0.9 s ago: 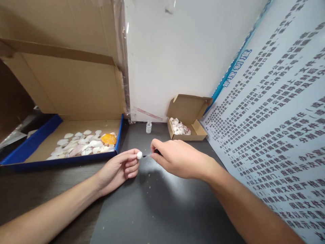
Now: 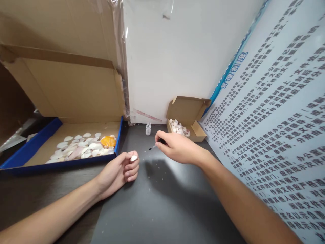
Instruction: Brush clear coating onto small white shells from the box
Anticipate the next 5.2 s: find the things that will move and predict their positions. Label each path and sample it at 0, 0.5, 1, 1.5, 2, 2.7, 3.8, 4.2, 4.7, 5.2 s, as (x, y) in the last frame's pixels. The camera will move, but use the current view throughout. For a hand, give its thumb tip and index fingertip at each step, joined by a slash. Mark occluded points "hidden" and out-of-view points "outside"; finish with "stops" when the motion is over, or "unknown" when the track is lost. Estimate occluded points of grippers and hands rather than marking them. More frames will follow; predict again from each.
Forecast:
small white shell: (134, 159) (143, 162) (142, 162) (143, 165) (143, 166) (141, 169) (140, 164) (140, 164) (139, 158) (144, 161)
small brush with black cap handle: (159, 142) (160, 123) (156, 122) (153, 120) (150, 122) (149, 125) (152, 116) (152, 117) (161, 143) (159, 158)
left hand: (137, 156)/(131, 163) (144, 159)/(137, 166) (144, 161)/(139, 166) (145, 165)/(140, 168) (145, 166)/(141, 169) (143, 169)/(139, 172) (141, 164)/(138, 167) (141, 165)/(138, 167) (141, 158)/(139, 160) (147, 161)/(144, 164)
right hand: (159, 144)/(159, 146) (159, 126)/(157, 123) (155, 124)/(154, 120) (152, 123)/(151, 119) (149, 126)/(148, 122) (146, 128)/(146, 121) (154, 118)/(151, 116) (153, 119)/(150, 117) (164, 143)/(158, 141) (162, 162)/(156, 160)

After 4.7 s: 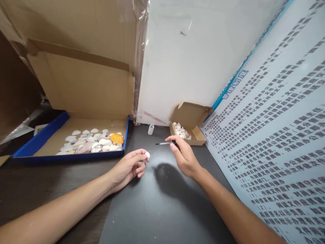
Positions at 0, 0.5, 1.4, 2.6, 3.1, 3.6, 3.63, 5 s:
small brush with black cap handle: (169, 143) (166, 157) (166, 157) (166, 157) (166, 157) (165, 158) stops
right hand: (172, 144)/(166, 142) (169, 160)/(163, 158) (166, 161)/(162, 158) stops

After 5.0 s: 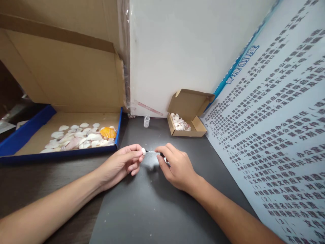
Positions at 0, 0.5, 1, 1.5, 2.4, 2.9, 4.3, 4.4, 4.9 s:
small brush with black cap handle: (158, 153) (159, 155) (162, 154) (163, 153) (159, 162) (160, 159) (161, 157) (163, 154) (159, 157)
right hand: (160, 156)/(155, 154) (160, 156)/(156, 155) (161, 157)/(158, 157) (162, 155)/(160, 157) (157, 164)/(157, 164) (158, 161)/(158, 164) (159, 157)/(158, 160) (162, 155)/(160, 159) (160, 161)/(154, 158)

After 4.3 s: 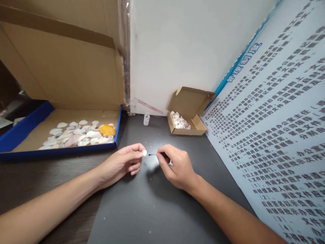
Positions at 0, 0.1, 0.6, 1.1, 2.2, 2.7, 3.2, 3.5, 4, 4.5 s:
small brush with black cap handle: (161, 155) (163, 152) (159, 155) (157, 153) (157, 156) (156, 155) (157, 158) (155, 158) (158, 155) (157, 158)
right hand: (159, 155)/(158, 158) (162, 153)/(159, 157) (159, 159)/(153, 156) (159, 158)/(153, 153) (158, 159)/(153, 157) (158, 159)/(153, 157) (158, 159)/(153, 157) (158, 160)/(152, 157) (159, 159)/(153, 157) (156, 161)/(153, 160)

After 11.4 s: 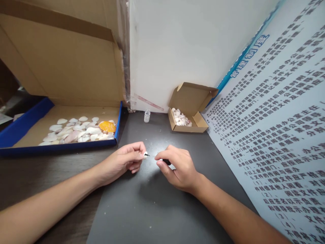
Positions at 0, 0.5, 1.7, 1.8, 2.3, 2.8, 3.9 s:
small white shell: (145, 155) (145, 156) (144, 153) (144, 154) (144, 155) (145, 157) (145, 148)
left hand: (148, 155)/(141, 158) (147, 156)/(142, 158) (145, 154)/(142, 156) (145, 154)/(142, 156) (146, 155)/(142, 157) (146, 157)/(143, 158) (147, 149)/(141, 152)
right hand: (158, 161)/(156, 163) (158, 158)/(157, 161) (159, 158)/(156, 160) (159, 158)/(155, 159) (161, 154)/(158, 158) (160, 157)/(156, 160) (161, 156)/(155, 155)

